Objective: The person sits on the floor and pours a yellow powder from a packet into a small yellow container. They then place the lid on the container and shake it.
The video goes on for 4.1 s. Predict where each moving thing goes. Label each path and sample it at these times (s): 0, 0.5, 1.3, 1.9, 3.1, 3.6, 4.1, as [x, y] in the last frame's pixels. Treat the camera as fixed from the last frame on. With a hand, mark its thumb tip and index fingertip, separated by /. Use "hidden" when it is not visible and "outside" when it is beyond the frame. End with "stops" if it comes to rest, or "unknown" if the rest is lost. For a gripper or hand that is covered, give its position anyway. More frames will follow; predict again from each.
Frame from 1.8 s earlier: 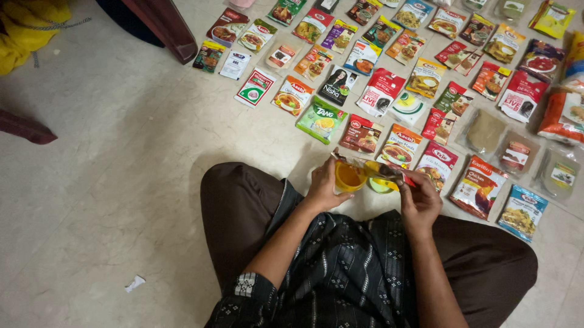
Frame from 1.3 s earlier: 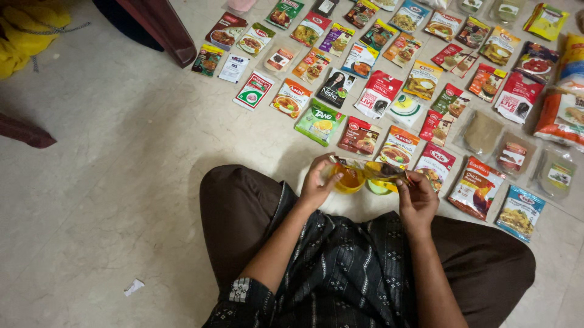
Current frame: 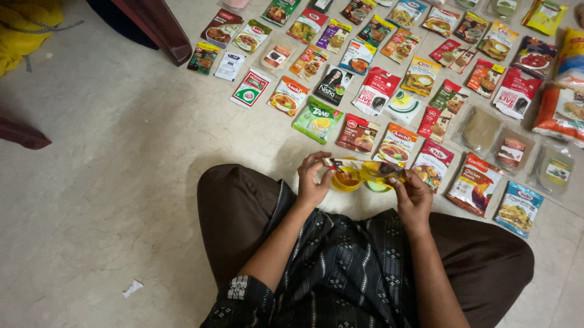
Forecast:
left hand: [332, 171]/[331, 166] [335, 171]/[332, 166] [337, 171]/[333, 168] [336, 170]/[333, 166] [334, 173]/[331, 169] [325, 170]/[321, 153] [316, 172]/[308, 152]
right hand: [392, 179]/[392, 173] [397, 178]/[396, 172] [397, 178]/[400, 168] [400, 177]/[407, 168] [396, 178]/[400, 169] [393, 177]/[395, 169] [391, 179]/[394, 172]

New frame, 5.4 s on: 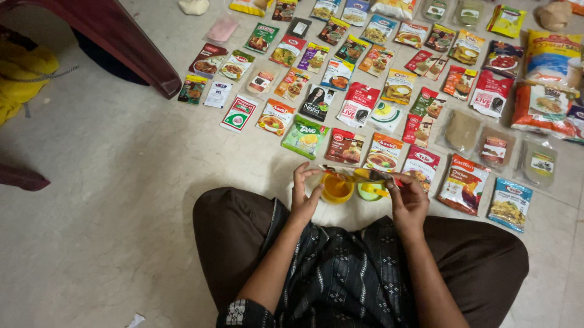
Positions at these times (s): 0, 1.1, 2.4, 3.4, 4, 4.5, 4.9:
left hand: [321, 187]/[309, 164] [318, 184]/[315, 167] [320, 181]/[317, 173] stops

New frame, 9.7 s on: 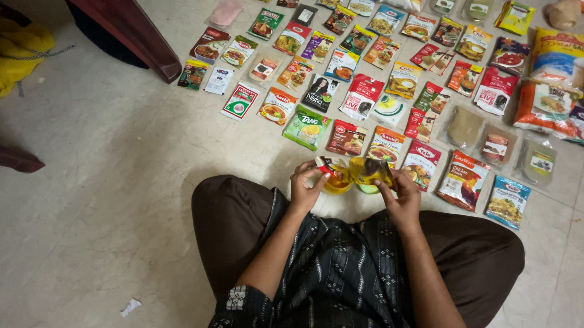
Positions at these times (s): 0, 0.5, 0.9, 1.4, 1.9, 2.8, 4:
left hand: [327, 175]/[323, 171] [328, 174]/[324, 172] [325, 173]/[321, 165] [319, 170]/[317, 161] [319, 170]/[317, 161] [320, 170]/[318, 163] [327, 175]/[325, 174]
right hand: [378, 182]/[383, 172] [381, 181]/[382, 175] [380, 183]/[380, 174] [387, 182]/[387, 174] [385, 183]/[387, 174] [382, 180]/[384, 178] [394, 178]/[386, 175]

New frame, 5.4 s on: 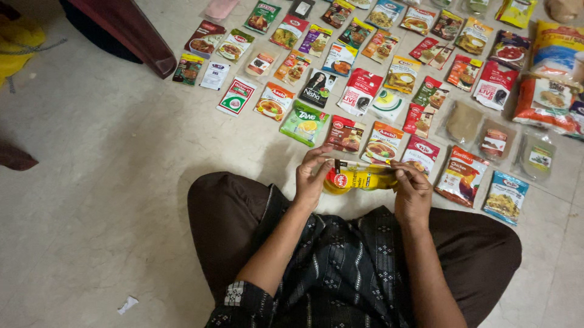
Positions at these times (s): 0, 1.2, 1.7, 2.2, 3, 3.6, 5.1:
left hand: [333, 163]/[333, 163] [329, 171]/[328, 167] [329, 167]/[326, 165] [325, 173]/[319, 161] [339, 197]/[321, 157] stops

